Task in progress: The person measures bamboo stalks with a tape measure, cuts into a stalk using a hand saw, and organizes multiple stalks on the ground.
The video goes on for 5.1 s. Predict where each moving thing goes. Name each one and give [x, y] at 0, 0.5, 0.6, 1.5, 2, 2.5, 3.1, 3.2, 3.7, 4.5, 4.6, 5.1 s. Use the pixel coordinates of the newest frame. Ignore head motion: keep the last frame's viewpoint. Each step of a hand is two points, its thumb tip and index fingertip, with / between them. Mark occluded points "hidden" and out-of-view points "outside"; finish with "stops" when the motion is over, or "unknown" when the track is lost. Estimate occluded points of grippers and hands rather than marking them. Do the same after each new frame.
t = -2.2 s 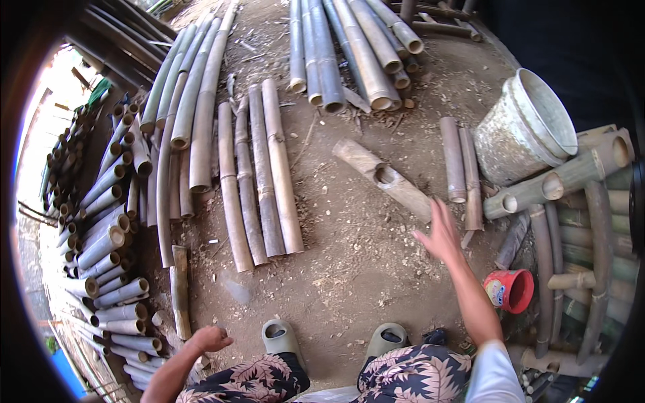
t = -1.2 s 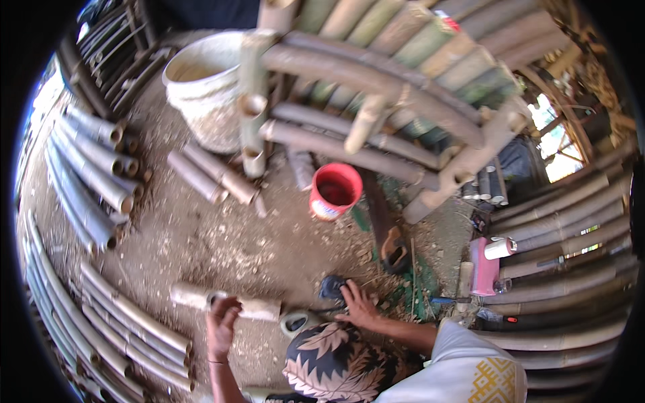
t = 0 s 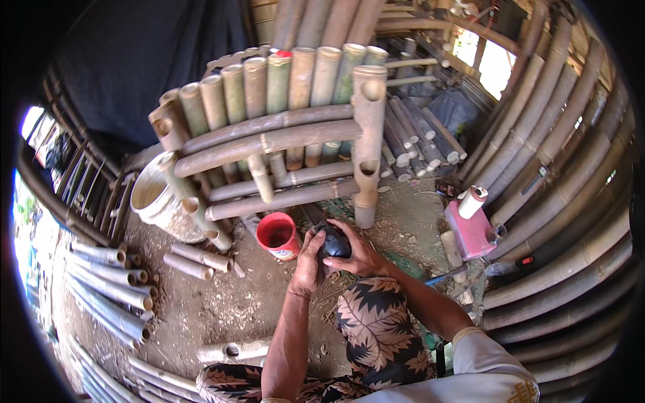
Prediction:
black tape measure with green tape: [332, 242] [399, 212] [414, 214] [391, 199] [389, 196] [390, 196] [390, 198] [389, 201] [387, 203] [326, 276] [316, 283] [287, 305]
left hand: [321, 232]/[327, 226] [372, 211]/[367, 201] [375, 165]/[371, 155] [370, 104]/[362, 99] [371, 104]/[363, 98] [372, 101]/[360, 93] [376, 95]/[373, 92] [375, 96]/[373, 95] [376, 95]/[374, 95] [296, 275]/[285, 278] [239, 310]/[238, 323] [259, 366]/[267, 374]
right hand: [326, 265]/[331, 220] [377, 244]/[386, 222] [389, 251]/[396, 234] [369, 219]/[367, 227] [368, 214]/[364, 223] [367, 211]/[364, 222] [367, 208]/[363, 219] [366, 210]/[364, 219] [368, 208]/[366, 217] [325, 278]/[326, 248] [305, 292]/[301, 264] [251, 288]/[240, 267]

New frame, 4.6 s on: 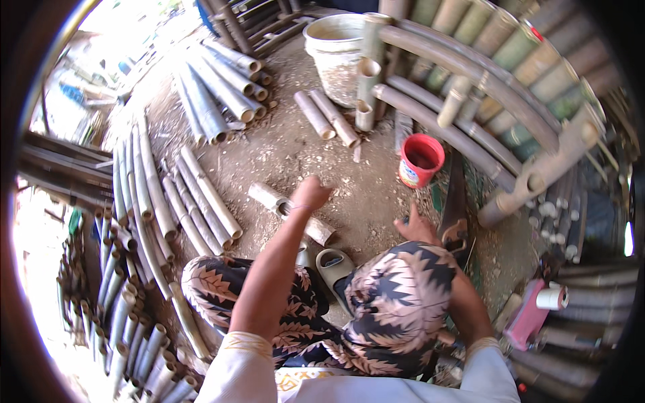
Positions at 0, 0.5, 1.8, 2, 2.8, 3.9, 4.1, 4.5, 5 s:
black tape measure with green tape: [423, 224] [375, 216] [375, 216] [375, 219] [293, 227] hidden [609, 261] [586, 272] [576, 267]
brown bamboo stalk: [334, 118] [334, 118] [277, 243] [276, 242] [268, 229] stops
left hand: [332, 183]/[318, 192] [291, 240]/[287, 252] [279, 251]/[268, 227] [279, 249]/[266, 228] [304, 249]/[298, 246] [512, 213]/[513, 208] [525, 186]/[526, 182] [531, 181]/[530, 173] [532, 179]/[529, 171]
right hand: [396, 222]/[415, 198] [352, 177]/[359, 153] [323, 250]/[329, 220] [382, 244]/[386, 210] [309, 259]/[299, 228] unknown

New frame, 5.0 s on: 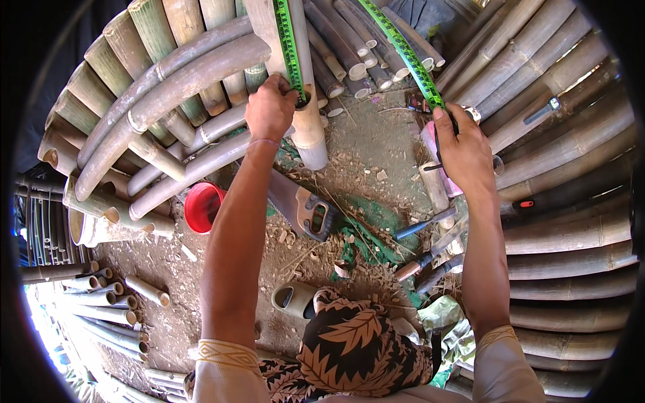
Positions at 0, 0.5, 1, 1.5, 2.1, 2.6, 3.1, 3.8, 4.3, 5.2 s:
black tape measure with green tape: [446, 125] [432, 129] [424, 120] [426, 121] [244, 290] [189, 322] [201, 336] [201, 330] [198, 335] [200, 349]
brown bamboo stalk: [228, 360] [228, 360] [228, 360] [228, 360] [228, 360] [228, 360] [228, 360] [228, 360] [228, 360] [241, 355]
left hand: [294, 93]/[283, 90] [292, 94]/[283, 94] [295, 96]/[285, 95] [297, 97]/[287, 91] [172, 400]/[172, 395] [264, 398]/[265, 397] [272, 388]/[274, 386] [268, 390]/[269, 389] [234, 384]/[234, 388] [224, 344]/[230, 342]
right hand: [439, 109]/[447, 106] [424, 116]/[433, 112] [415, 110]/[423, 107] [419, 110]/[426, 106] [285, 197]/[279, 184] [199, 297]/[179, 303] [212, 335]/[205, 333] [210, 326]/[206, 327] [207, 327]/[204, 326] [211, 338]/[193, 337]

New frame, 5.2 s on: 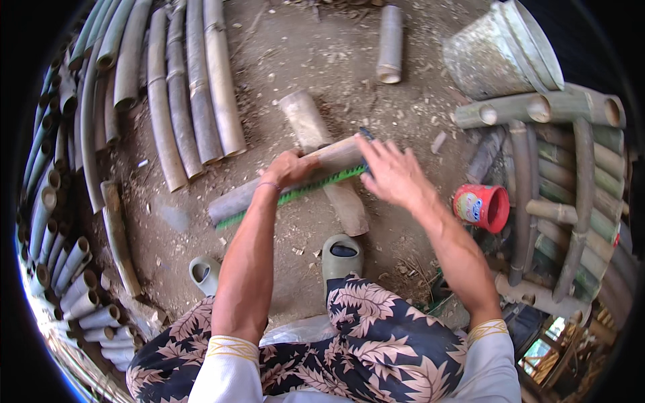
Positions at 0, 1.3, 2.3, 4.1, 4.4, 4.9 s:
black tape measure with green tape: [370, 166] [388, 259] stops
brown bamboo stalk: [287, 179] [282, 176] [284, 180] [321, 163] [316, 165] [315, 164]
hand saw: hidden [449, 319] [337, 191] [360, 180] [370, 221] [370, 217]
left hand: [316, 162]/[302, 159] [308, 162]/[294, 154] [312, 164]/[296, 156] [342, 152]/[314, 144] stops
right hand: [367, 175]/[362, 135] [439, 354]/[447, 347] [375, 271]/[384, 248] [393, 274]/[405, 250] [403, 310]/[413, 292] [403, 305]/[415, 284]

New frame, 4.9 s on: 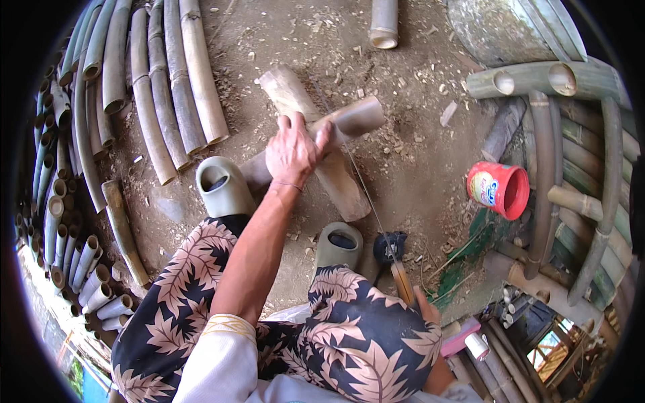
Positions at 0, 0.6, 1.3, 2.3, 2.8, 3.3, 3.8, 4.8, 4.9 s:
hand saw: [370, 201] [357, 157] [374, 208] [373, 210] [370, 195] [371, 185] [362, 174] [358, 162] [347, 132]
left hand: [333, 127]/[305, 124] [335, 126]/[306, 124] [329, 125]/[299, 128] [317, 119]/[291, 126] [319, 120]/[294, 126] [321, 116]/[297, 122] stops
right hand: [399, 303]/[414, 282] [381, 244]/[393, 214] [405, 308]/[414, 288] [409, 305]/[417, 281] [406, 288]/[417, 265] [404, 279]/[415, 252] [396, 269]/[407, 242] [397, 268]/[409, 242] [379, 225]/[389, 191]

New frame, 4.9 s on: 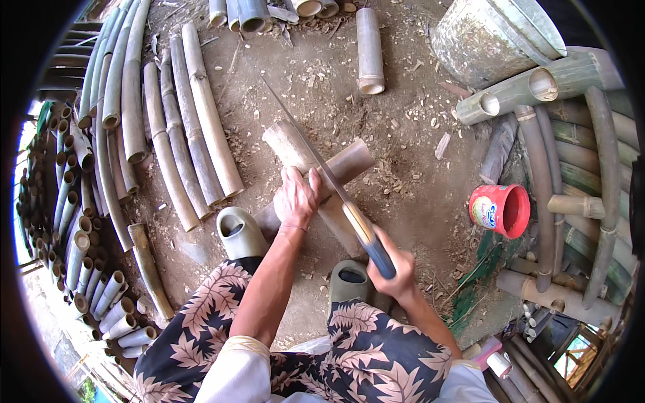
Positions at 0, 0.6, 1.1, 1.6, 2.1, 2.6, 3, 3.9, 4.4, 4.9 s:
brown bamboo stalk: [313, 187] [306, 181] [472, 254] [472, 254] [314, 192] [312, 192] [315, 192] [321, 192] stops
hand saw: [334, 181] [323, 181] [333, 187] [323, 181] [344, 210] [355, 224] [339, 198] [334, 180] [334, 187] [338, 194]
left hand: [312, 169]/[296, 176] [296, 170]/[277, 172] unknown
right hand: [375, 260]/[378, 229] [366, 255]/[370, 224] [362, 258]/[371, 222] [360, 262]/[365, 225] [386, 287]/[390, 258] [399, 301]/[407, 275] [377, 278]/[382, 245] [358, 249]/[366, 215] [360, 258]/[368, 223] [369, 269]/[376, 236]

